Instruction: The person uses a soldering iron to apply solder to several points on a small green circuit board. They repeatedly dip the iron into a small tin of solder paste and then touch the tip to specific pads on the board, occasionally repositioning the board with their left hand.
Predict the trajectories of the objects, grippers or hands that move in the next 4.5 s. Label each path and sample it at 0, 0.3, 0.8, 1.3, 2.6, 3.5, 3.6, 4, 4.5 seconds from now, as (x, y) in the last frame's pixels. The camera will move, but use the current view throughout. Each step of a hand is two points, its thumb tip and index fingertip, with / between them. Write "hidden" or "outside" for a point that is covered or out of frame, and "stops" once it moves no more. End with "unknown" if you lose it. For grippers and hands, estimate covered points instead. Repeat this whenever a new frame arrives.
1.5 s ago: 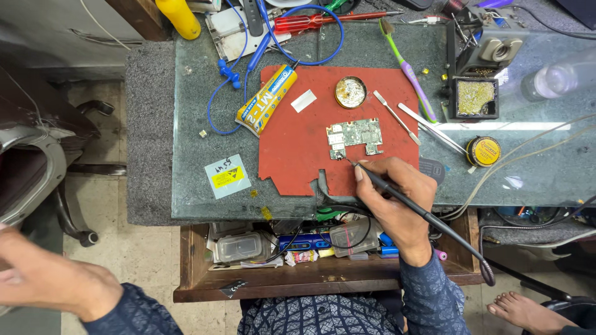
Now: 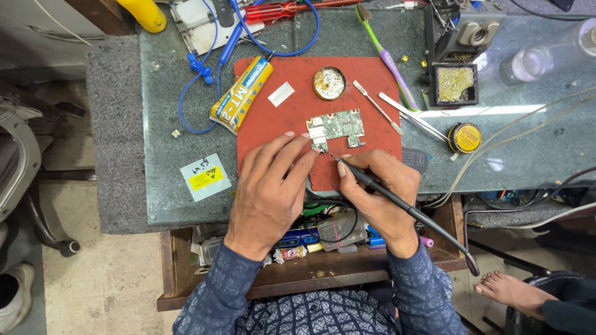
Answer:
black soldering iron: (393, 197) (392, 196) (391, 193) (391, 193) (391, 193) (389, 209) stops
left hand: (300, 177)/(312, 149) (297, 179)/(314, 150) (299, 180)/(316, 151) (299, 180)/(316, 152) (292, 183)/(311, 154) (131, 183)/(79, 159) (115, 189)/(61, 168) (130, 212)/(87, 151) (273, 249)/(274, 231)
right hand: (342, 165)/(349, 163) (342, 165)/(349, 163) (344, 165)/(350, 163) (345, 165)/(350, 161) (345, 165)/(350, 162) (343, 171)/(346, 162) (344, 170)/(347, 163) (345, 168)/(350, 155) (361, 168)/(375, 158)

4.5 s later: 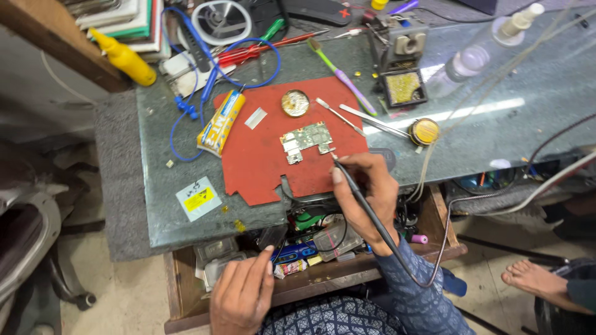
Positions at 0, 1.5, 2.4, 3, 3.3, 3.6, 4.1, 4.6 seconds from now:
black soldering iron: (365, 207) (401, 191) (398, 210) (386, 213) (386, 211) (391, 199) (377, 201) (374, 207)
small green circuit board: (306, 140) (306, 140) (321, 146) (287, 173) (287, 181) (292, 172) (302, 170) (298, 174)
left hand: (271, 262)/(268, 244) outside (326, 159)/(316, 127) (280, 186)/(259, 152) (271, 183)/(255, 158) (303, 178)/(282, 155) (303, 163)/(300, 153) (303, 166)/(296, 155)
right hand: (337, 172)/(347, 162) (389, 174)/(405, 171) (387, 176)/(402, 175) (373, 180)/(390, 173) (367, 176)/(382, 168) (363, 174)/(374, 166) (337, 173)/(345, 167) (334, 177)/(344, 170)

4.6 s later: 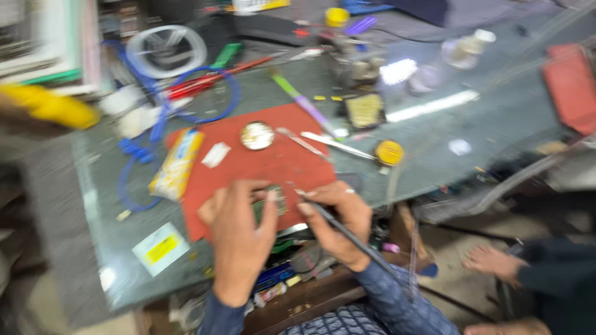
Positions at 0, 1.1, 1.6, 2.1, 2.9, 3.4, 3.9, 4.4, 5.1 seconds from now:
small green circuit board: (268, 204) (272, 208) (274, 208) (275, 210) (280, 214) (266, 186) (269, 197) (272, 203) (276, 202)
left hand: (273, 197)/(264, 186) (277, 209)/(265, 180) (282, 198)/(273, 182) (288, 202)/(272, 181) (291, 214)/(273, 196) (264, 193)/(264, 161) (276, 187)/(268, 180) (279, 193)/(269, 188) (280, 194)/(269, 190)
right hand: (305, 205)/(314, 198) (316, 202)/(322, 199) (310, 204)/(318, 195) (315, 203)/(330, 202) (313, 206)/(325, 205) (313, 207)/(325, 205) (313, 198)/(327, 198) (301, 204)/(315, 204) (299, 206)/(311, 203)

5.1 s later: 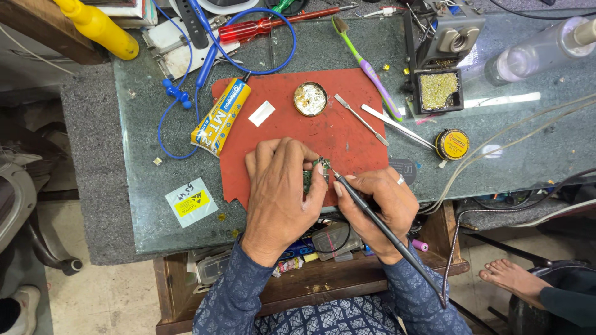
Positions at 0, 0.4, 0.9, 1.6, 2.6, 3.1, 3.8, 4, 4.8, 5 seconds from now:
black soldering iron: (379, 223) (378, 223) (378, 223) (383, 211) (382, 218) stops
small green circuit board: (311, 176) (312, 175) (312, 176) (309, 183) (301, 184) stops
left hand: (321, 169)/(311, 161) (321, 169)/(311, 161) (321, 169)/(311, 161) (323, 192)/(312, 162) (316, 202)/(310, 175) (316, 201)/(311, 173) (316, 201)/(310, 173) (315, 201)/(310, 173) (138, 255)/(143, 210) (259, 241)/(258, 226)
right hand: (338, 185)/(352, 184) (336, 186)/(351, 183) (336, 186)/(350, 183) (356, 180)/(364, 169) (340, 186)/(347, 178) (339, 185)/(346, 178) (339, 185)/(346, 179) (339, 184)/(345, 179) (345, 180)/(350, 177) (345, 178)/(349, 175)

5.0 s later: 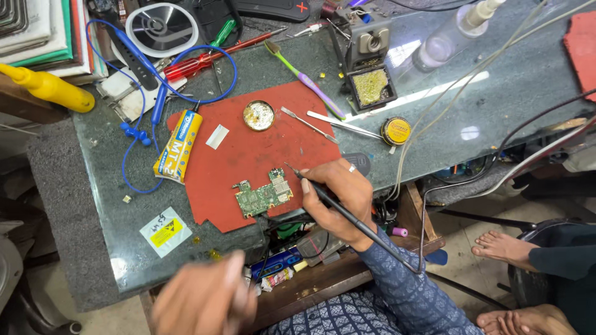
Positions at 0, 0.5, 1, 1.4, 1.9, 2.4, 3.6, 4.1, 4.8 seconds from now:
black soldering iron: (346, 213) (347, 213) (346, 207) (352, 209) (349, 211) (348, 213) (350, 212) (349, 204) (356, 202)
left hand: (232, 255)/(227, 240) (269, 226)/(253, 182) (265, 213)/(240, 186) (285, 205)/(269, 179) (287, 206)/(277, 185) (288, 205)/(279, 185) (287, 204)/(278, 183) (287, 203)/(278, 183) (130, 291)/outside

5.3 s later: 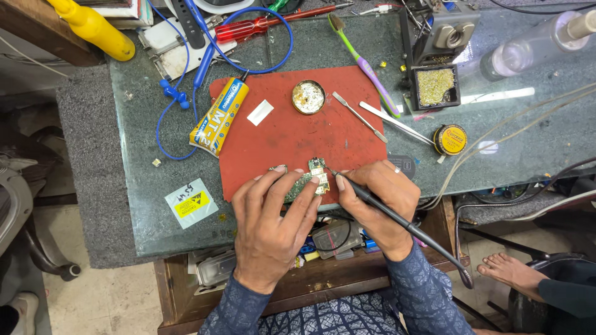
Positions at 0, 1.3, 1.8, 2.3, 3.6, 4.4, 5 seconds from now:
black soldering iron: (386, 210) (384, 214) (383, 212) (386, 211) (387, 213) (388, 172) (375, 151)
left hand: (314, 203)/(313, 181) (312, 201)/(314, 179) (313, 202)/(316, 179) (313, 202)/(316, 179) (75, 216)/(19, 195) (253, 189)/(252, 172) (256, 192)/(255, 173)
right hand: (340, 178)/(349, 180) (336, 180)/(345, 179) (335, 179)/(345, 179) (338, 176)/(349, 180) (345, 175)/(351, 174) (345, 138)/(352, 128) (320, 123)/(326, 110)

